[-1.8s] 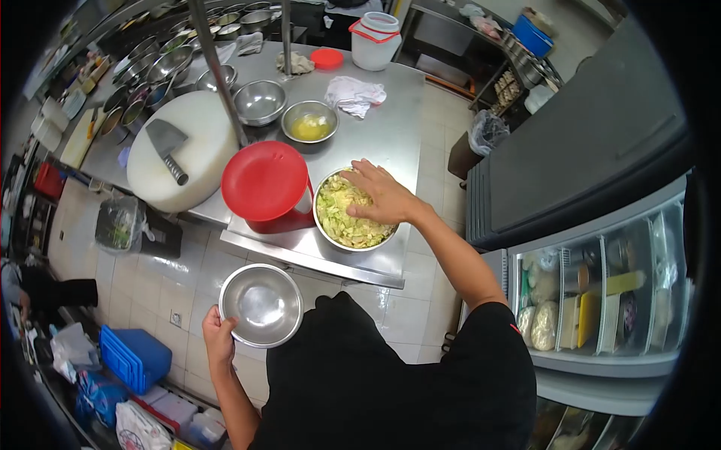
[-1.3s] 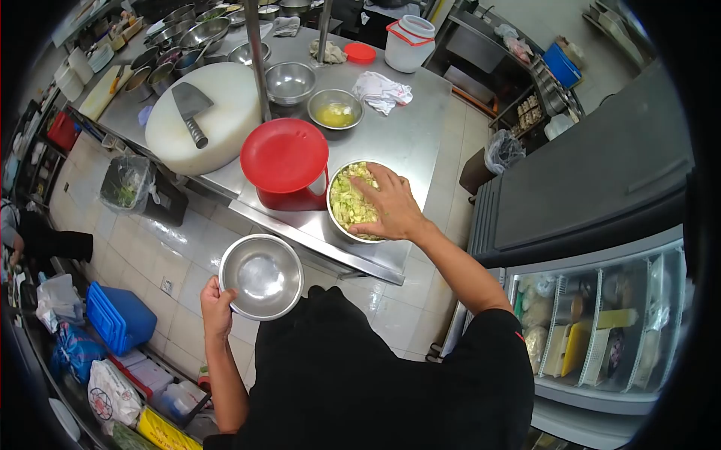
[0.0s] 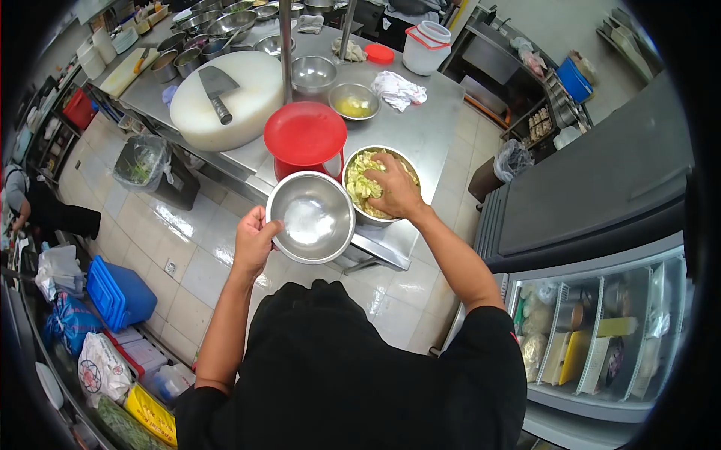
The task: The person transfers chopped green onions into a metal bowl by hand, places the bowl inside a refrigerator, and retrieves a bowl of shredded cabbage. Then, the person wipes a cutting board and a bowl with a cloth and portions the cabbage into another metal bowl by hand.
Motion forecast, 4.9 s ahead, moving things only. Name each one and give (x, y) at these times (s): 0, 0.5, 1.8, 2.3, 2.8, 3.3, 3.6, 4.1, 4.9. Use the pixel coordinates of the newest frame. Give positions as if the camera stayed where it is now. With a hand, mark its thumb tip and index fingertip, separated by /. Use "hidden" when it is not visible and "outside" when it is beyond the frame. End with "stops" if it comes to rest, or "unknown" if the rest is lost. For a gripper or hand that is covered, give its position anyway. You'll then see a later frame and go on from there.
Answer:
shallow steel bowl: (311, 217) (317, 205) (366, 190) (362, 199) (336, 212) (313, 220) (321, 226) (284, 240) (120, 288)
handful of shredded cabbage: (366, 180) (391, 162) (352, 184) hidden hidden hidden hidden hidden hidden
small cabbage scrap: hidden hidden hidden hidden hidden hidden hidden (292, 205) (115, 190)
left hand: (281, 220)/(271, 224) (282, 202)/(277, 209) (346, 196)/(345, 193) (334, 206)/(333, 199) (303, 224)/(304, 212) (282, 239)/(280, 234) (289, 237)/(287, 230) (254, 259)/(252, 251) (121, 311)/(116, 306)
right hand: (372, 200)/(366, 176) (394, 183)/(398, 157) (351, 201)/(356, 168) (376, 178)/(371, 164) (405, 150)/(401, 149) (388, 195)/(395, 183) (360, 223)/(344, 203) (297, 211)/(288, 203) (112, 189)/(112, 185)

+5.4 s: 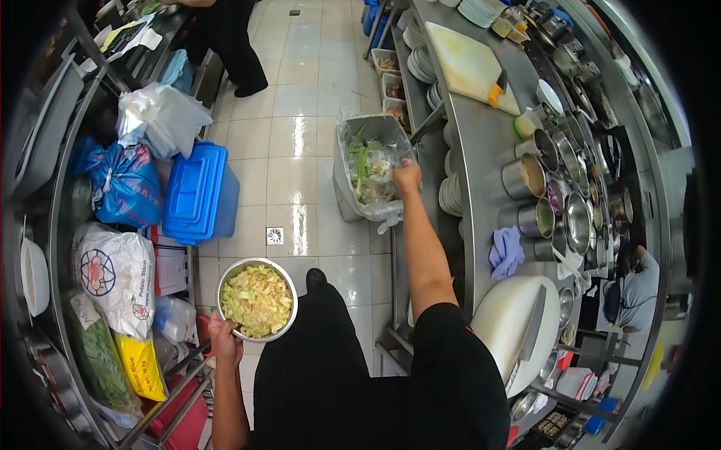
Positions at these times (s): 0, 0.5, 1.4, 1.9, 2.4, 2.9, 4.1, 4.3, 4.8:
shallow steel bowl: (257, 299) (304, 287) outside outside outside outside outside outside outside
left hand: (235, 321)/(232, 307) (273, 302)/(273, 281) outside outside outside outside outside outside outside
right hand: (396, 169)/(405, 155) (390, 278)/(385, 275) outside outside outside outside outside outside outside

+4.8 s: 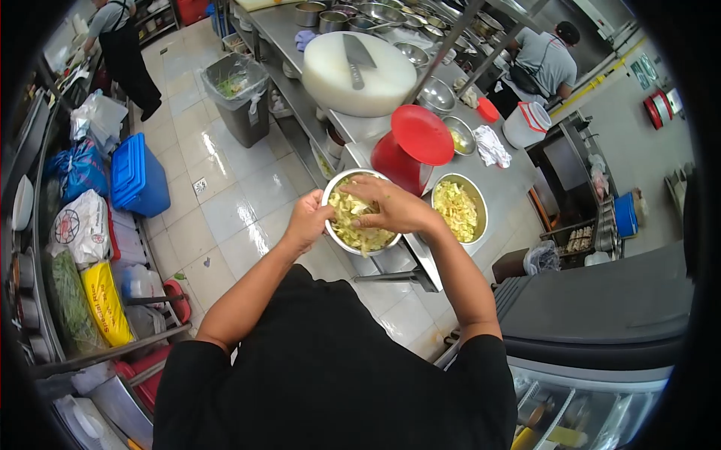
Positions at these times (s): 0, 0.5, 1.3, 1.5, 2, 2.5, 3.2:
shallow steel bowl: (363, 213) (276, 189) (222, 174) (219, 172) (204, 162) (221, 131) (264, 131)
left hand: (335, 210)/(335, 204) (251, 194)/(249, 189) (203, 181)/(200, 178) (201, 180)/(198, 177) (186, 170)/(184, 167) (204, 139)/(204, 135) (253, 140)/(248, 139)
right hand: (362, 221)/(344, 185) (288, 150)/(272, 147) (211, 153)/(205, 148) (208, 153)/(200, 151) (193, 188)/(181, 144) (213, 111)/(213, 100) (300, 114)/(296, 116)

